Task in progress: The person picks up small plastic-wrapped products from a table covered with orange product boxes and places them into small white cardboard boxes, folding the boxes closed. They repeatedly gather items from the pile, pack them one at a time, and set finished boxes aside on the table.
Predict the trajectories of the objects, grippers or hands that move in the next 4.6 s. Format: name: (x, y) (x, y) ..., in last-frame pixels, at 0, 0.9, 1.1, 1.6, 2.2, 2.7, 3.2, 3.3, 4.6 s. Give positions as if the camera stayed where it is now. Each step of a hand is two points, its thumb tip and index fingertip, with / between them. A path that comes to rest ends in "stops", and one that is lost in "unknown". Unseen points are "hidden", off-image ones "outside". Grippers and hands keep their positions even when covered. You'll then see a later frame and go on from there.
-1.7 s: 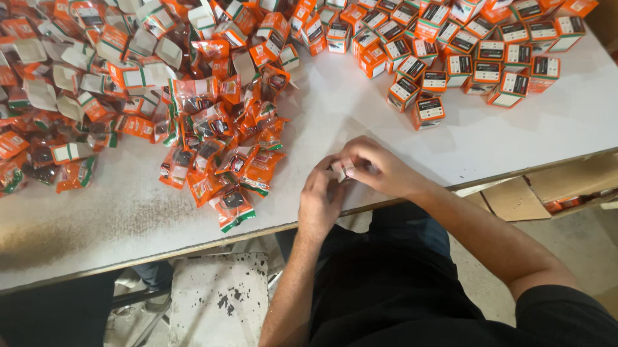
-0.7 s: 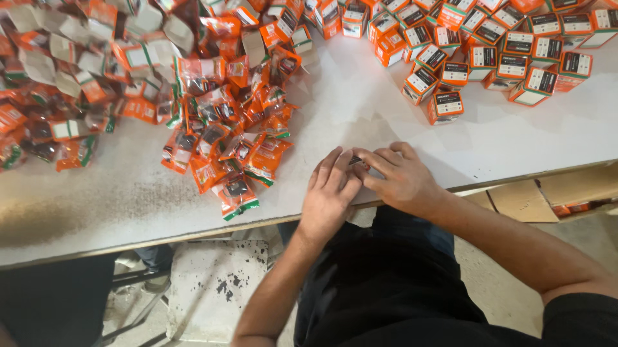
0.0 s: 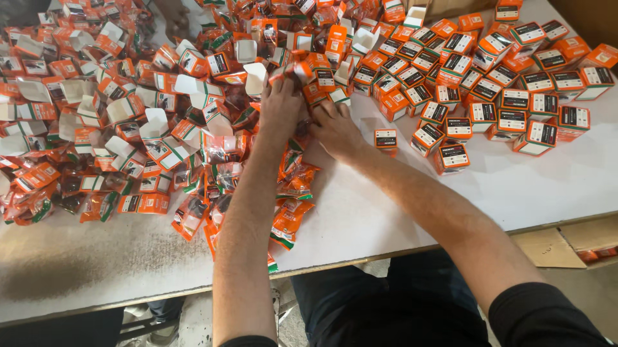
small orange product box: hidden (307, 101) (319, 130) (363, 214) (360, 223) (362, 216) (360, 213) (360, 213) (372, 227)
orange plastic-wrapped product: hidden (388, 251) (397, 242) (388, 236) (366, 212) (367, 218) (364, 217) (363, 217) hidden
open orange and white box: hidden (288, 74) (306, 103) (310, 111) stops
left hand: (302, 100)/(301, 96) (314, 97)/(313, 92) (312, 138)/(307, 124) (355, 218)/(345, 222) (377, 235)/(355, 207) (377, 231)/(361, 210) (372, 232)/(355, 209) (370, 232)/(354, 211) (375, 242)/(357, 226)
right hand: (314, 135)/(310, 127) (371, 238)/(379, 235) (376, 222)/(394, 224) (378, 209)/(373, 201) (378, 227)/(377, 204) (392, 237)/(371, 218) (372, 231)/(367, 210) (369, 232)/(366, 210) (380, 236)/(369, 221)

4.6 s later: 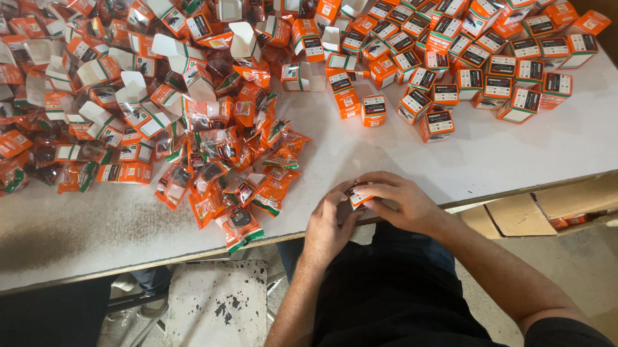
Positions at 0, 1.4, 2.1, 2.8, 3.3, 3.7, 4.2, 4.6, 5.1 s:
small orange product box: (358, 196) (361, 203) (418, 125) stops
small orange product box: (345, 93) (345, 93) (345, 93) (345, 93) (329, 157) (339, 194) (347, 196) (347, 189) (344, 190)
orange plastic-wrapped product: (273, 190) (273, 190) (283, 189) (366, 201) hidden hidden hidden (389, 198) (347, 196)
left hand: (361, 210)/(344, 194) (355, 223)/(358, 212) (262, 203)/(258, 182) (338, 125)/(321, 97) (321, 177)/(325, 141) (328, 214)/(337, 206) (352, 213)/(340, 203) (348, 206)/(335, 176) (355, 206)/(344, 180)
right hand: (366, 204)/(356, 190) (368, 228)/(358, 207) (305, 215)/(299, 190) (353, 227)/(361, 197) (365, 204)/(368, 198) (350, 193)/(342, 183) (352, 186)/(353, 175) (385, 216)/(393, 177) (363, 199)/(347, 190)

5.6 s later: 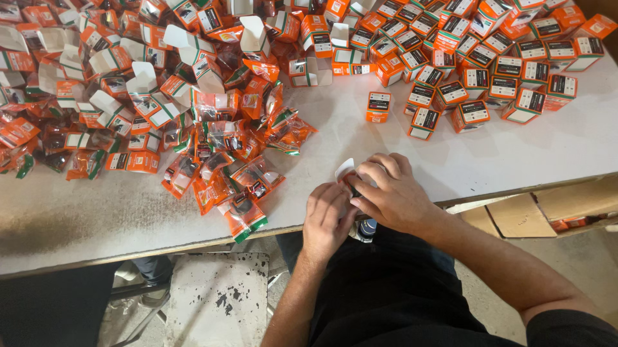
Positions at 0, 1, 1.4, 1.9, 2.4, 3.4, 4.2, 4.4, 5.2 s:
small orange product box: (349, 183) (360, 195) (359, 194) (358, 195) (399, 146) (408, 140) stops
small orange product box: (349, 62) (349, 62) (349, 62) (349, 62) (349, 62) (346, 63) (349, 192) stops
orange plastic-wrapped product: (243, 215) (243, 215) (243, 215) (243, 215) (247, 217) (355, 219) (362, 205) (371, 205) (379, 196)
left hand: (356, 207)/(347, 192) (359, 210)/(348, 196) (361, 210)/(343, 195) (357, 211)/(351, 202) (262, 214)/(246, 207) (340, 68)/(352, 48) (359, 207)/(337, 175) (358, 222)/(336, 185) (341, 201)/(333, 204)
right hand: (357, 205)/(352, 180) (366, 211)/(356, 193) (362, 210)/(357, 197) (361, 214)/(356, 199) (400, 173)/(397, 153) (341, 225)/(347, 203) (345, 217)/(351, 200) (358, 206)/(360, 195) (372, 199)/(371, 187)

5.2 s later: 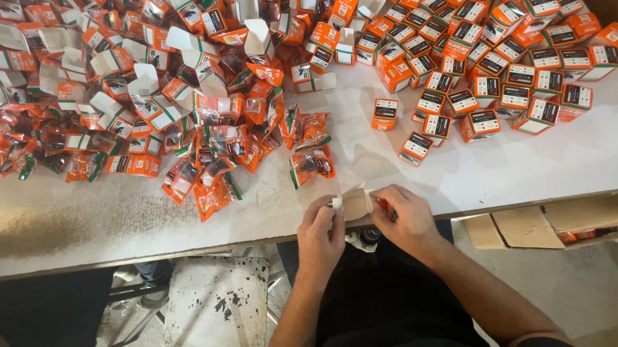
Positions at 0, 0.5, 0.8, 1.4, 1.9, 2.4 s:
orange plastic-wrapped product: (383, 205) (399, 190) (381, 196) (364, 203) (359, 200) (357, 190)
left hand: (344, 209)/(336, 211) (364, 213)/(347, 184) (365, 215)/(352, 180) (365, 216)/(359, 182) (370, 211)/(353, 182) (354, 217)/(352, 199)
right hand: (376, 207)/(375, 195) (388, 207)/(386, 178) (375, 213)/(373, 193) (366, 214)/(363, 189) (361, 196)/(362, 185) (361, 217)/(354, 190)

